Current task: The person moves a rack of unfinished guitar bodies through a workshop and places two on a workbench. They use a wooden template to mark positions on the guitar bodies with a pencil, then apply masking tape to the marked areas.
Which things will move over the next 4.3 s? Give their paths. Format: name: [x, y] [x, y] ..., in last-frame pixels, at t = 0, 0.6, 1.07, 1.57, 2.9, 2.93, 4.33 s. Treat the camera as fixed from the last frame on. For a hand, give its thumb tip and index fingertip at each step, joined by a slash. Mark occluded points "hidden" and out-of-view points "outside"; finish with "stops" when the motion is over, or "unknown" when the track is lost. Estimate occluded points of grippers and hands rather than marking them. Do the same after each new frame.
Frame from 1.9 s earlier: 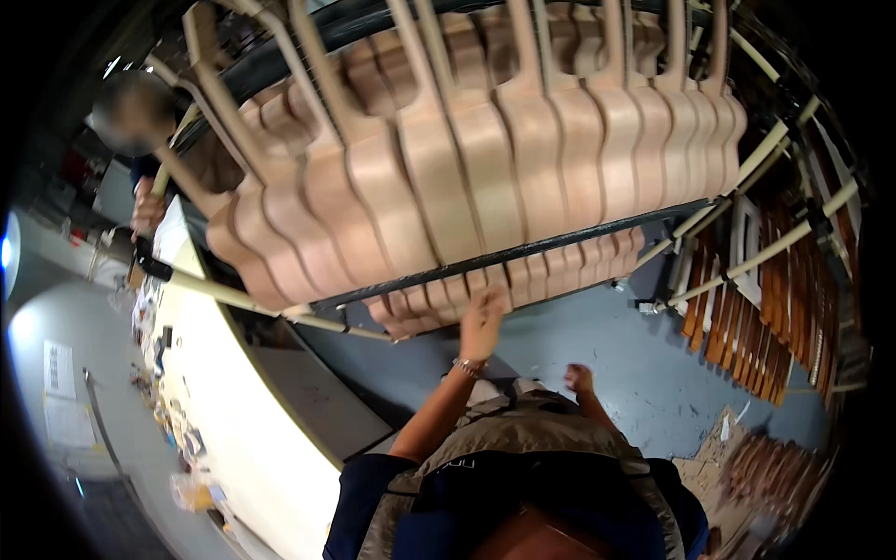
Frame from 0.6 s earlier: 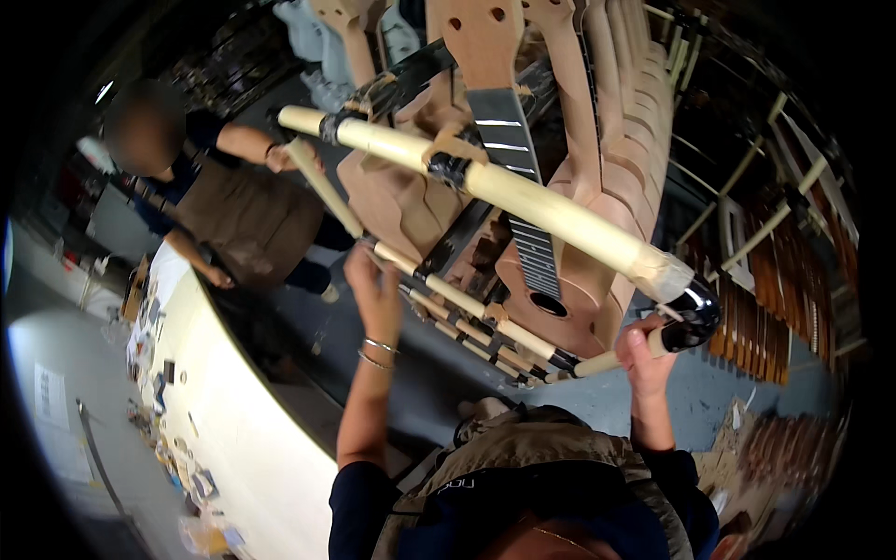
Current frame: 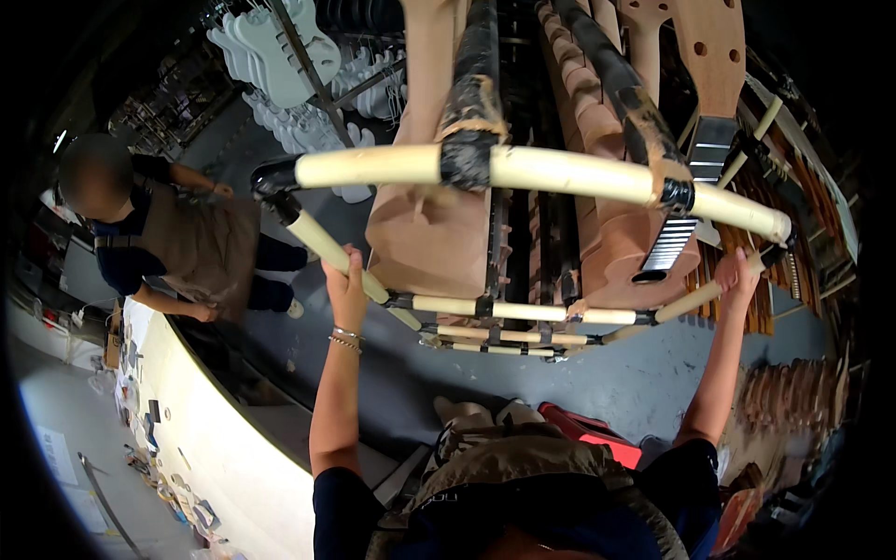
tubular rack of unfinished guitars: [525, 210] [581, 215] [544, 186] [651, 229] stops
left hand: [357, 256]/[346, 245] [500, 383]/[496, 360] [489, 395]/[503, 381] [426, 393]/[436, 397] outside outside outside
right hand: [740, 247]/[741, 267] [750, 323]/[760, 317] [507, 396]/[538, 389] [455, 430]/[477, 448] [290, 505]/[286, 515] stops

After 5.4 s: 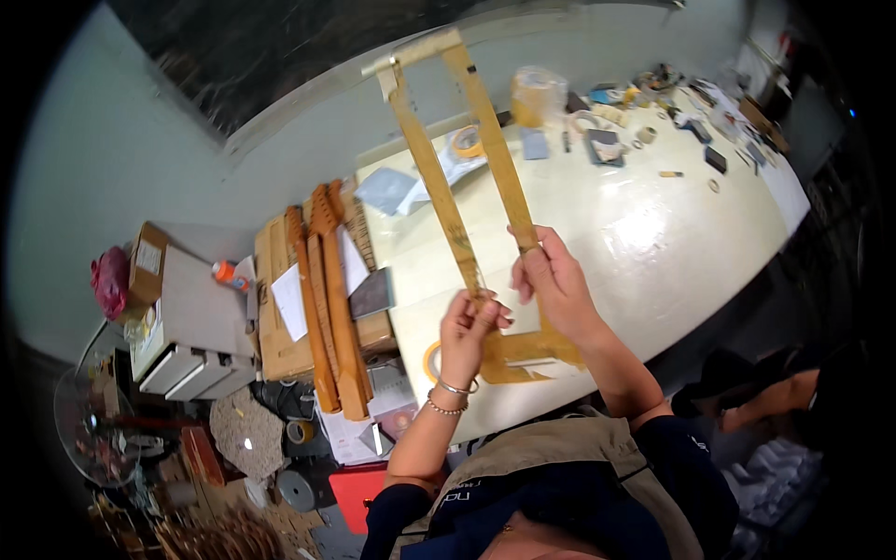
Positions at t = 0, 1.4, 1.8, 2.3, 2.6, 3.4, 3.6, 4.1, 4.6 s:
slotted wooden template: [473, 217] [748, 321] [712, 223] [714, 231] stops
small white strip with masking tape: [396, 62] [640, 247] [581, 214] [645, 190] [637, 216] [637, 209] [640, 208] [642, 203] [635, 185]
left hand: [488, 302]/[490, 293] [712, 249]/[706, 267] [717, 229]/[698, 187] [729, 200]/[720, 151] [732, 206]/[734, 163] [739, 202]/[721, 173] [738, 199]/[727, 182] [731, 192]/[726, 189] [728, 189]/[722, 183]
right hand: [529, 260]/[516, 242] [762, 363]/[755, 359] [727, 279]/[714, 274] [735, 243]/[741, 218] [738, 215]/[746, 199] [733, 190]/[744, 190] [736, 191]/[748, 188] [736, 187]/[748, 184] [737, 180]/[749, 172]

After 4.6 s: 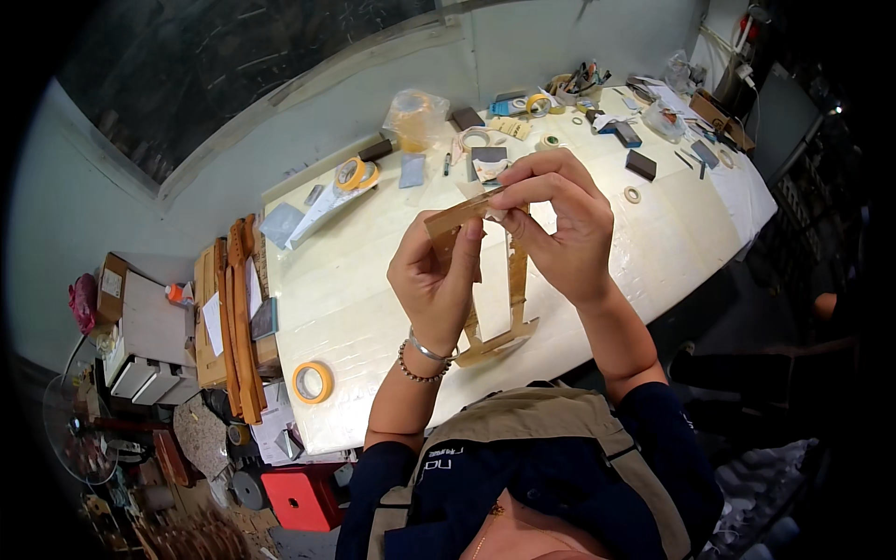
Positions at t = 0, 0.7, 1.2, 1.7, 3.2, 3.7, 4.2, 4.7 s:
slotted wooden template: [490, 280] [481, 281] [478, 281] [484, 279] [443, 270] [450, 276] [557, 354] [683, 419]
left hand: [475, 225]/[472, 218] [472, 218]/[470, 193] [467, 215]/[466, 192] [477, 217]/[466, 185] [438, 160]/[444, 128] [464, 206]/[460, 172] [615, 356]/[605, 332] [762, 456]/[759, 441]
right hand: [496, 209]/[502, 196] [494, 199]/[497, 192] [482, 191]/[486, 184] [473, 169]/[446, 162] [480, 315]/[476, 313] [481, 340]/[485, 338] [562, 383]/[569, 387] [652, 443]/[657, 444]

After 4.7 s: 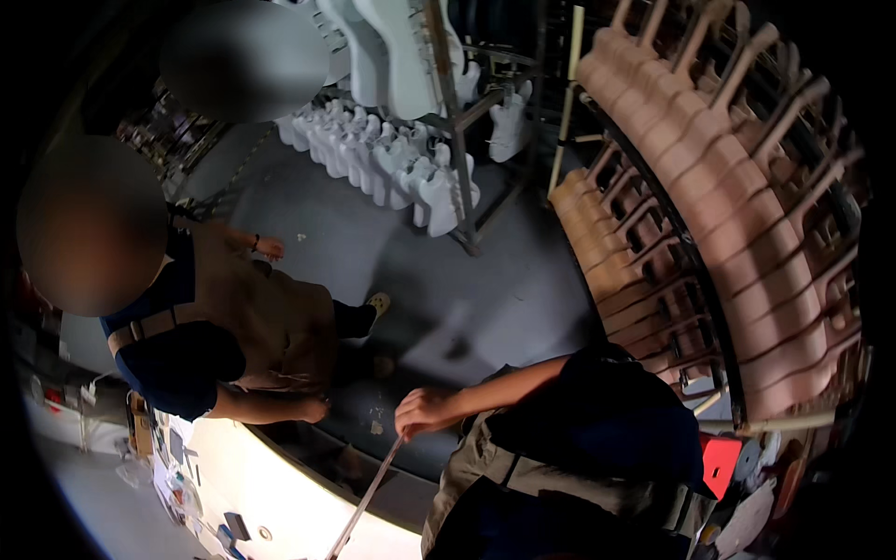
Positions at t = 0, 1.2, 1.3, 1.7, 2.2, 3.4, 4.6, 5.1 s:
slotted wooden template: [368, 493] [361, 443] [369, 437] [396, 417] [381, 432] [349, 490] [296, 540] [296, 540]
left hand: outside [313, 472]/[311, 474] [313, 465]/[310, 466] [331, 442]/[325, 443] [315, 453]/[322, 450] [277, 537]/[280, 536] [356, 556]/outside [377, 522]/[389, 557]
right hand: [410, 442]/[407, 433] [478, 248]/[494, 222] [541, 238]/[562, 217] [522, 326]/[514, 296] [447, 406]/[446, 401] [385, 425]/[383, 423] [277, 515]/[277, 515] [248, 547]/[252, 547]

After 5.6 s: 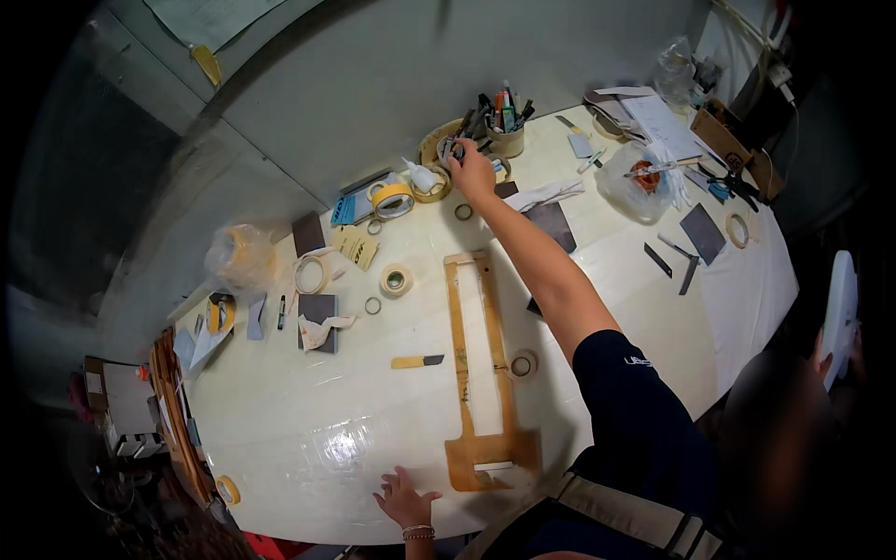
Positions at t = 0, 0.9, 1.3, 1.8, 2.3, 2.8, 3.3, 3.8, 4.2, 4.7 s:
right hand: [449, 161]/[458, 146] [484, 163]/[484, 156] [453, 147]/[453, 144] [462, 187]/[467, 184] [468, 171]/[470, 149] [527, 207]/[527, 205] [587, 309]/[599, 286] [588, 303]/[598, 284] [558, 206]/[556, 189] [508, 144]/[512, 117]

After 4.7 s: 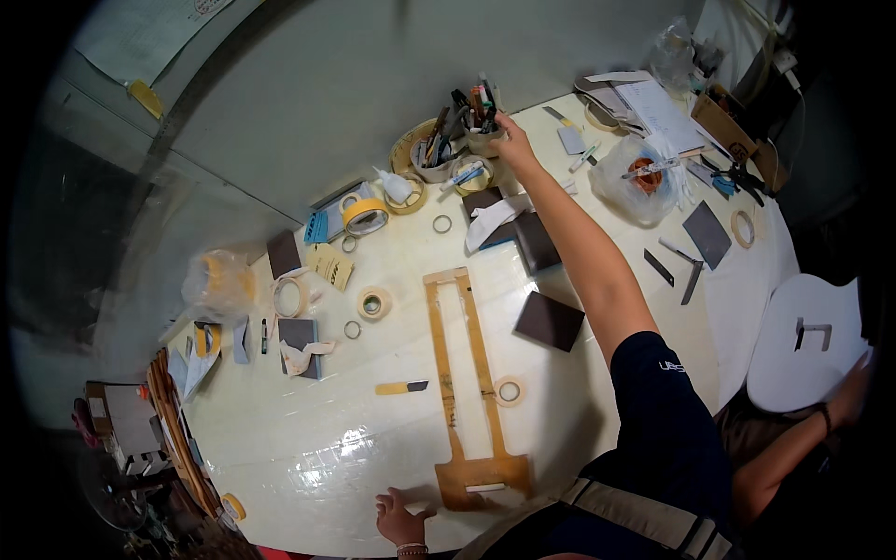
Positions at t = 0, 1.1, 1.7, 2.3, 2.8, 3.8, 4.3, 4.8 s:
dark green pencil: hidden hidden hidden hidden hidden [435, 252] [482, 457] [494, 530]
left hand: [434, 516]/[391, 491] [435, 515]/[392, 491] [431, 505]/[392, 482] [438, 508]/[392, 485] [439, 512]/[394, 490] [440, 505]/[397, 483] [435, 499]/[390, 476] [466, 544]/[480, 526]
right hand: [489, 142]/[492, 111] [422, 166]/[428, 152] [410, 131]/[417, 139] [442, 172]/[445, 159] [436, 159]/[440, 157] [457, 228]/[450, 232] [500, 437]/[477, 411] [517, 536]/[491, 509]

